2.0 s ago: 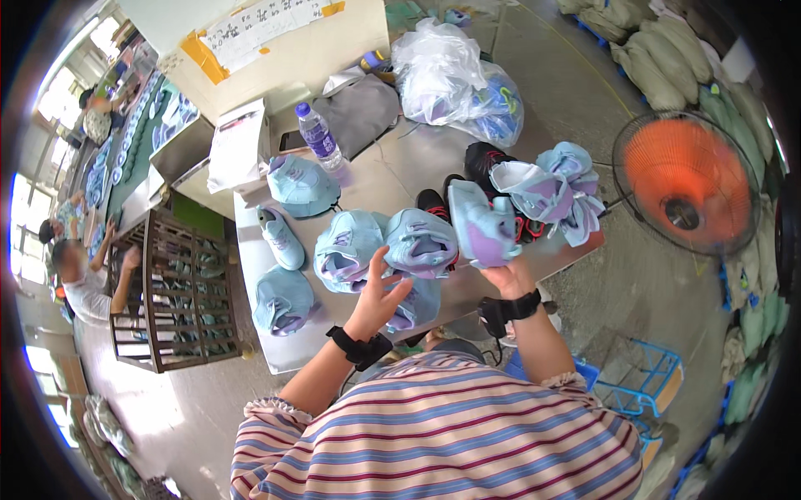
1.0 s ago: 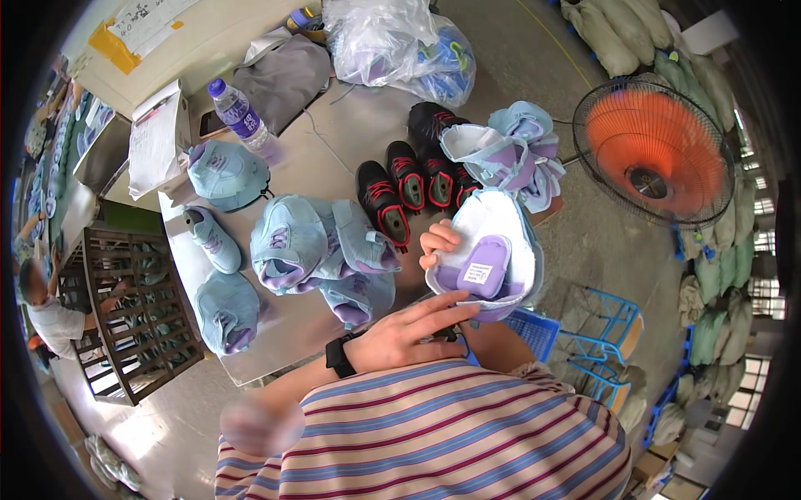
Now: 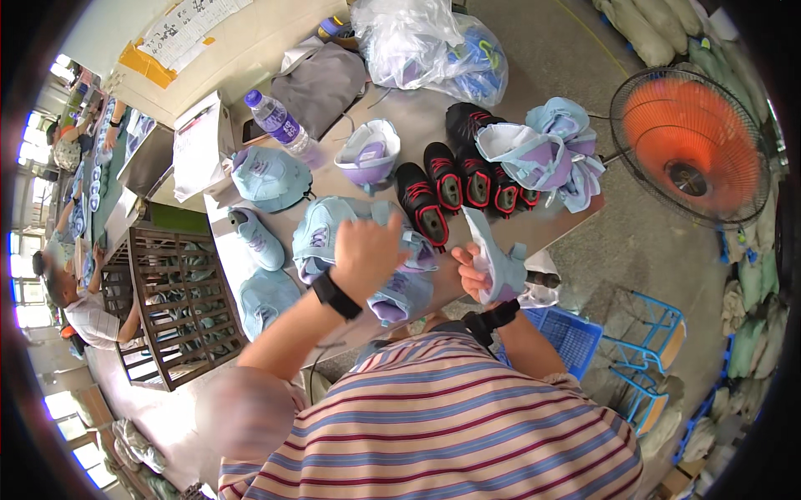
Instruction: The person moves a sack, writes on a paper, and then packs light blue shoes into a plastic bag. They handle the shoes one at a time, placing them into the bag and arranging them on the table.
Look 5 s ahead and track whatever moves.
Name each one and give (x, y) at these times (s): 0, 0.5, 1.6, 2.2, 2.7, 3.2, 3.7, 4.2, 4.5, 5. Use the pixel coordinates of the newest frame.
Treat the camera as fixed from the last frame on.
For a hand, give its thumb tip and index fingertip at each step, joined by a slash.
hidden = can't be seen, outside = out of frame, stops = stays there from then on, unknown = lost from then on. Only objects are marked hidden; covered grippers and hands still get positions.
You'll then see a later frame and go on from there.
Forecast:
bunch of light blue shoe uppers: (497, 262) (500, 267) (457, 270) (465, 249) (475, 252) (486, 255) (480, 260) (491, 258) (479, 265) (428, 257)
light blue and purple shoe upper: (323, 237) (323, 237) (323, 237) (275, 242) (279, 208) (304, 151) (309, 172) stops
left hand: (401, 245)/(389, 210) (457, 290)/(467, 263) (400, 290)/(378, 269) (255, 291)/(259, 272) (256, 237)/(261, 223) (309, 192)/(309, 177) (329, 188)/(336, 182) (348, 252)/(316, 226) (361, 266)/(336, 239) (334, 225)/(306, 211)
right hand: (491, 247)/(471, 249) (488, 254)/(470, 250) (474, 273)/(468, 230) (486, 228)/(451, 227) unknown

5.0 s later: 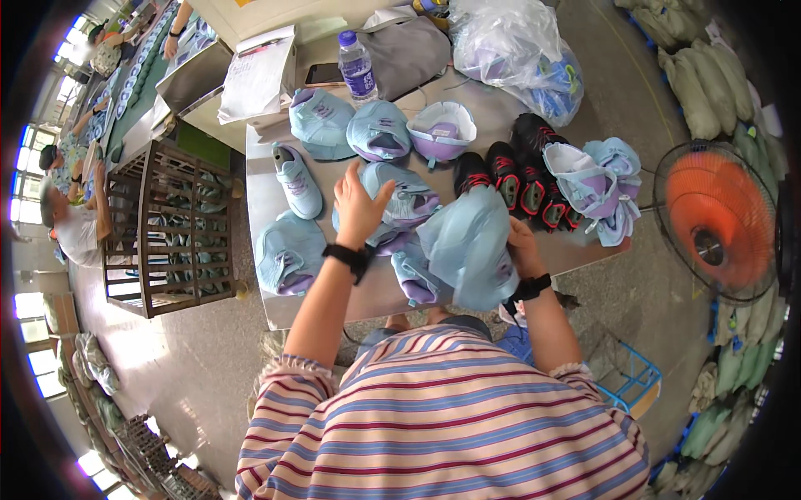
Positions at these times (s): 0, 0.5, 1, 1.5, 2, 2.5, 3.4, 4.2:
bunch of light blue shoe uppers: (471, 247) (467, 226) (558, 258) (551, 270) (453, 219) (471, 233) (478, 286) (483, 281)
light blue and purple shoe upper: (418, 272) (418, 272) (433, 262) (404, 234) (401, 270) (401, 270) hidden hidden
left hand: (392, 188)/(366, 166) (410, 230)/(417, 207) (415, 314)/(426, 280) (415, 297)/(422, 270) (393, 254)/(343, 222) (410, 267)/(386, 240) (434, 292)/(436, 256) (405, 265)/(392, 227)
right hand: (507, 231)/(492, 220) (489, 200)/(473, 198) (555, 254)/(533, 241) (541, 254)/(517, 244) (457, 207)/(441, 206) (444, 227)/(429, 228) (502, 262)/(490, 257) (492, 266)/(480, 265)

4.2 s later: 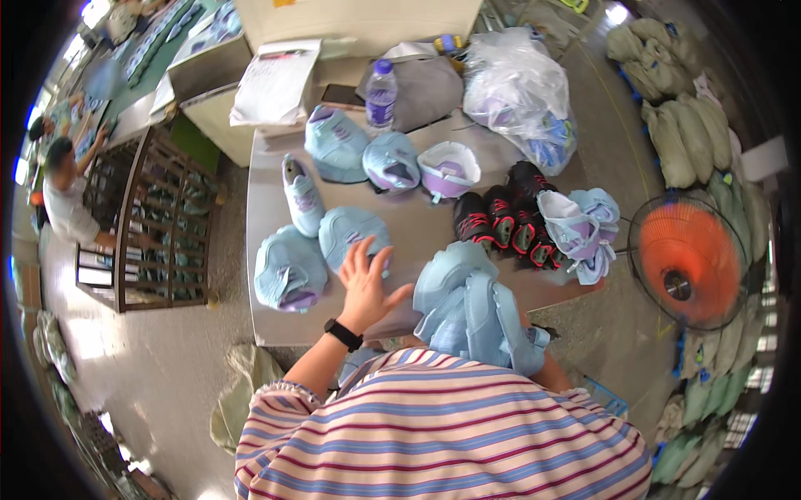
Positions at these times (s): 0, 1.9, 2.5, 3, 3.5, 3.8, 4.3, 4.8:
bunch of light blue shoe uppers: (476, 310) (380, 298) (368, 290) (376, 289) stops
light blue and purple shoe upper: (354, 240) (419, 223) stops
clear plastic bag with shoe uppers: (514, 85) (514, 85) (505, 72) (557, 68) (464, 146) (461, 150) (541, 151) (512, 109)
left hand: (405, 291)/(396, 255) (361, 303)/(347, 289) (354, 300)/(336, 282) (356, 294)/(343, 277) (355, 292)/(343, 274) (355, 293)/(343, 276) (353, 289)/(343, 274) (352, 297)/(337, 278)
right hand: (486, 297)/(473, 296) (410, 265)/(415, 247) (552, 58)/(555, 55) (581, 129)/(559, 92) (501, 164)/(507, 134) (503, 138)/(498, 123) (606, 161)/(598, 156) (483, 45)/(478, 11)

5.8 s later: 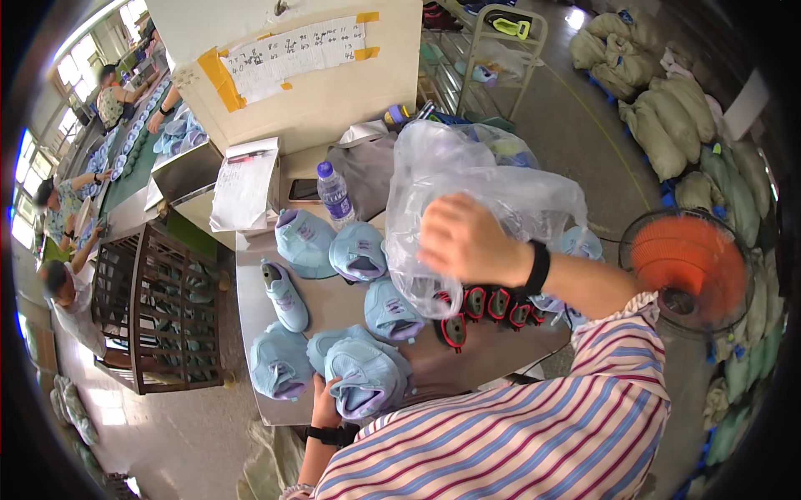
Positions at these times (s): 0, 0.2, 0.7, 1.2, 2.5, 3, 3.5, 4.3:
bunch of light blue shoe uppers: (362, 370) (361, 368) (362, 398) (348, 471) outside outside (520, 453) outside
clear plastic bag with shoe uppers: (463, 206) (465, 207) (458, 191) (484, 159) (485, 202) stops
left hand: (337, 379)/(329, 366) (337, 378)/(330, 364) (348, 411)/(327, 390) (350, 492)/(317, 475) outside outside (520, 459)/(536, 453) outside
right hand: (428, 269)/(420, 250) (436, 267)/(386, 231) (507, 154)/(507, 154) (529, 130)/(526, 115) outside outside unknown

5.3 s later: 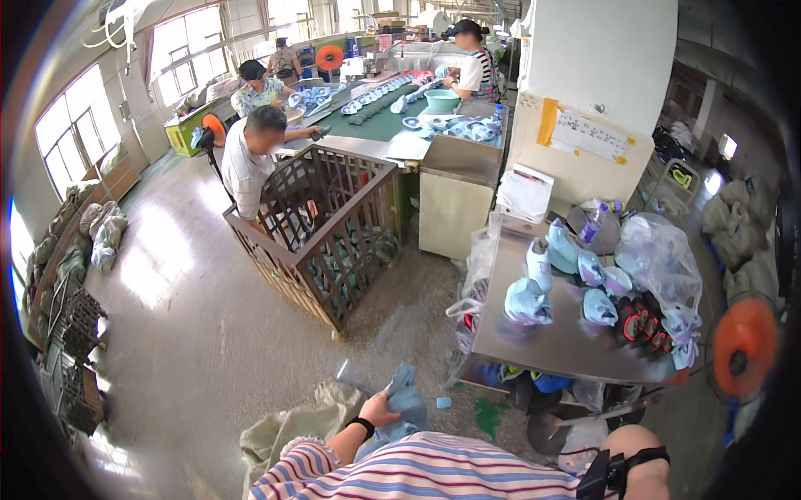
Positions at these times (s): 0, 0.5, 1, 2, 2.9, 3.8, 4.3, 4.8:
bunch of light blue shoe uppers: (400, 406) (381, 395) (380, 394) (375, 382) (405, 375) (533, 367) (542, 350) (350, 274)
left hand: (401, 416)/(388, 400) (378, 407)/(370, 390) (369, 402)/(367, 385) (363, 389)/(365, 371) (392, 391)/(395, 364) (507, 370)/(527, 353) (510, 368)/(536, 346) (340, 278)/(346, 278)
right hand: outside outside outside (394, 493)/(397, 491) (419, 398)/(447, 378) (530, 402)/(542, 391) (533, 379)/(582, 354) (453, 320)/(477, 315)

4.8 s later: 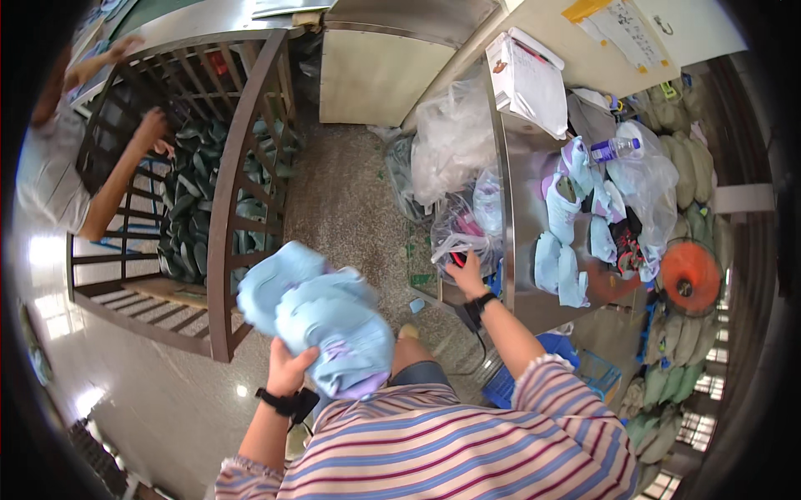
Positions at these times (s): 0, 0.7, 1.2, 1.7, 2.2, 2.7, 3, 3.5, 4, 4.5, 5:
bunch of light blue shoe uppers: (319, 320) (327, 298) (337, 298) (344, 299) (318, 276) (261, 260) (254, 273) (346, 325) (515, 365) (612, 340) (623, 333)
translucent plastic bag: (486, 200) (485, 200) (474, 206) (473, 195) (427, 186) (514, 199) (567, 253) (639, 326) (703, 313) (626, 316) (601, 350)
left hand: (320, 350)/(313, 323) (324, 326)/(317, 311) (333, 325)/(326, 309) (339, 329)/(331, 311) (312, 304)/(297, 277) (240, 281)/(236, 257) (279, 281)/(271, 243) (396, 317)/(392, 267) (549, 345)/(542, 305) (627, 336)/(624, 311) (634, 333)/(632, 312)
right hand: (447, 266)/(468, 245) (472, 240)/(477, 229) (434, 263)/(440, 241) (466, 213)/(495, 217) (444, 233)/(447, 231) (541, 197)/(553, 191) (637, 275)/(652, 252) (736, 313)/(746, 288) (718, 324)/(727, 306) (572, 315)/(577, 304) (636, 326)/(635, 320)

